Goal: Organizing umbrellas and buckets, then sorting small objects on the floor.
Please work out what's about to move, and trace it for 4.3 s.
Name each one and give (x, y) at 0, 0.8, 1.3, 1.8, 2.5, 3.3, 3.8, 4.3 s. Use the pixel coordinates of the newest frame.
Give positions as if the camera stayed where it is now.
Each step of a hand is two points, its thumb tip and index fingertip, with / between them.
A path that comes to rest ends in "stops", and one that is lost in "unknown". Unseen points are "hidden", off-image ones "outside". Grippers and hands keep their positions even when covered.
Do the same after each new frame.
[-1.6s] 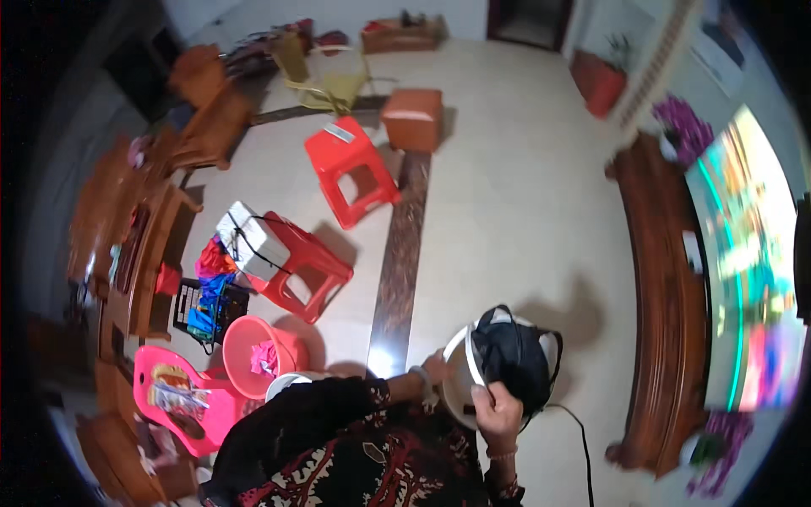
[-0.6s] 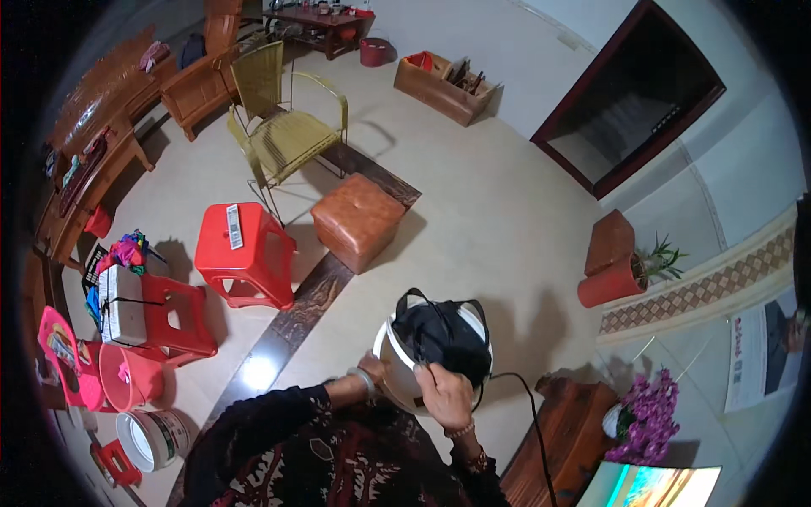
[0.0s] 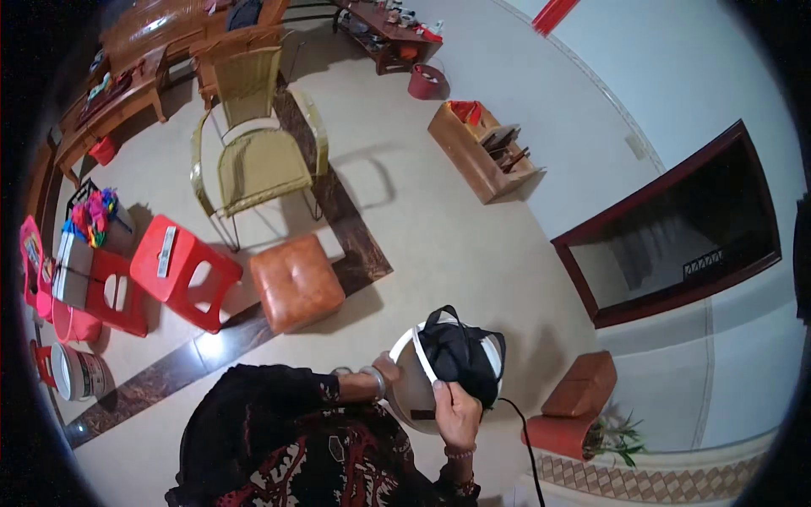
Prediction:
white bucket with black bag inside: (444, 370) (469, 192) (452, 116) (411, 65) (368, 22) (338, 4) (340, 16) (343, 27)
left hand: (406, 372)/(395, 363) (432, 225)/(425, 222) (423, 157)/(418, 155) (394, 98)/(388, 97) (351, 44)/(348, 48) (321, 19)/(317, 21) (326, 32)/(324, 34) (332, 40)/(335, 44)
right hand: (437, 384)/(441, 395) (476, 178)/(480, 190) (455, 97)/(461, 104) (414, 53)/(419, 59) (365, 11)/(370, 15) outside (340, 5)/(340, 8) (343, 18)/(340, 21)

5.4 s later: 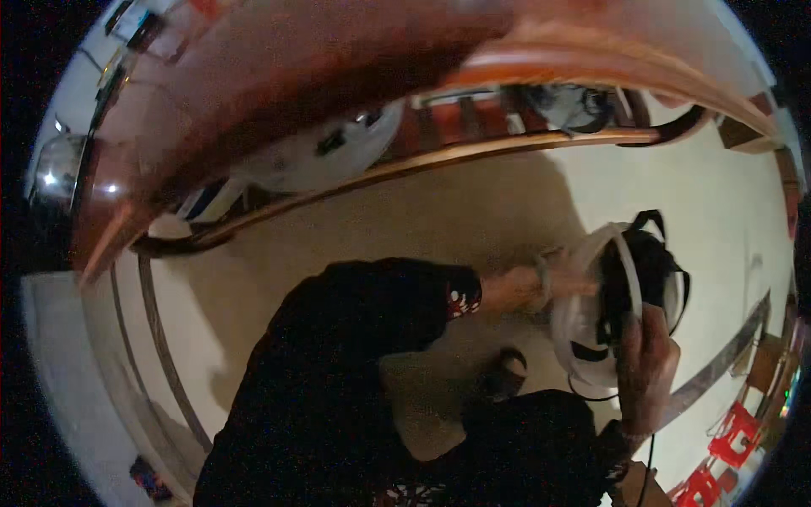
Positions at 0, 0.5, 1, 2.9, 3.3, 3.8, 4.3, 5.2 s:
white bucket with black bag inside: (615, 304) (570, 307) stops
clear round tray with small black pieces: (323, 146) (323, 146) (310, 141) (303, 269) (303, 274) (263, 301) (236, 323) (359, 272)
clear round tray with white lace pieces: hidden hidden hidden (331, 123) (327, 129) (291, 216) (352, 287) hidden
clear round tray with red and white fabric: hidden hidden hidden hidden hidden (346, 121) (346, 121) (336, 140)
left hand: (584, 285)/(591, 250) (357, 218)/(370, 215) (217, 150)/(241, 130) (260, 304)/(263, 284) (267, 307)/(272, 286) (240, 343)/(245, 326) (227, 364)/(232, 348) (304, 286)/(310, 272)
right hand: (627, 317)/(629, 312) (476, 143)/(477, 129) (393, 96)/(391, 104) (369, 217)/(379, 208) (404, 108)/(404, 110) (370, 162)/(379, 151) (388, 237)/(395, 219) (401, 134)/(403, 122)

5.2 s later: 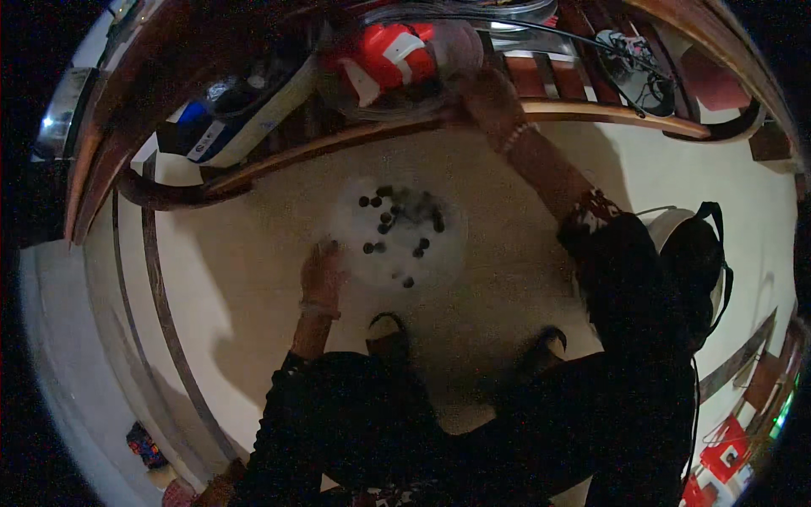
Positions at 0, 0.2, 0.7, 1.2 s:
clear round tray with red and white fabric: (399, 66) (396, 64) (399, 65) (398, 103)
left hand: (324, 248)/(329, 234) (326, 244)/(309, 229) (334, 192)/(326, 170) (342, 125)/(362, 117)
right hand: (454, 81)/(454, 70) (442, 81)/(443, 71) (454, 69)/(460, 61) (477, 97)/(474, 106)

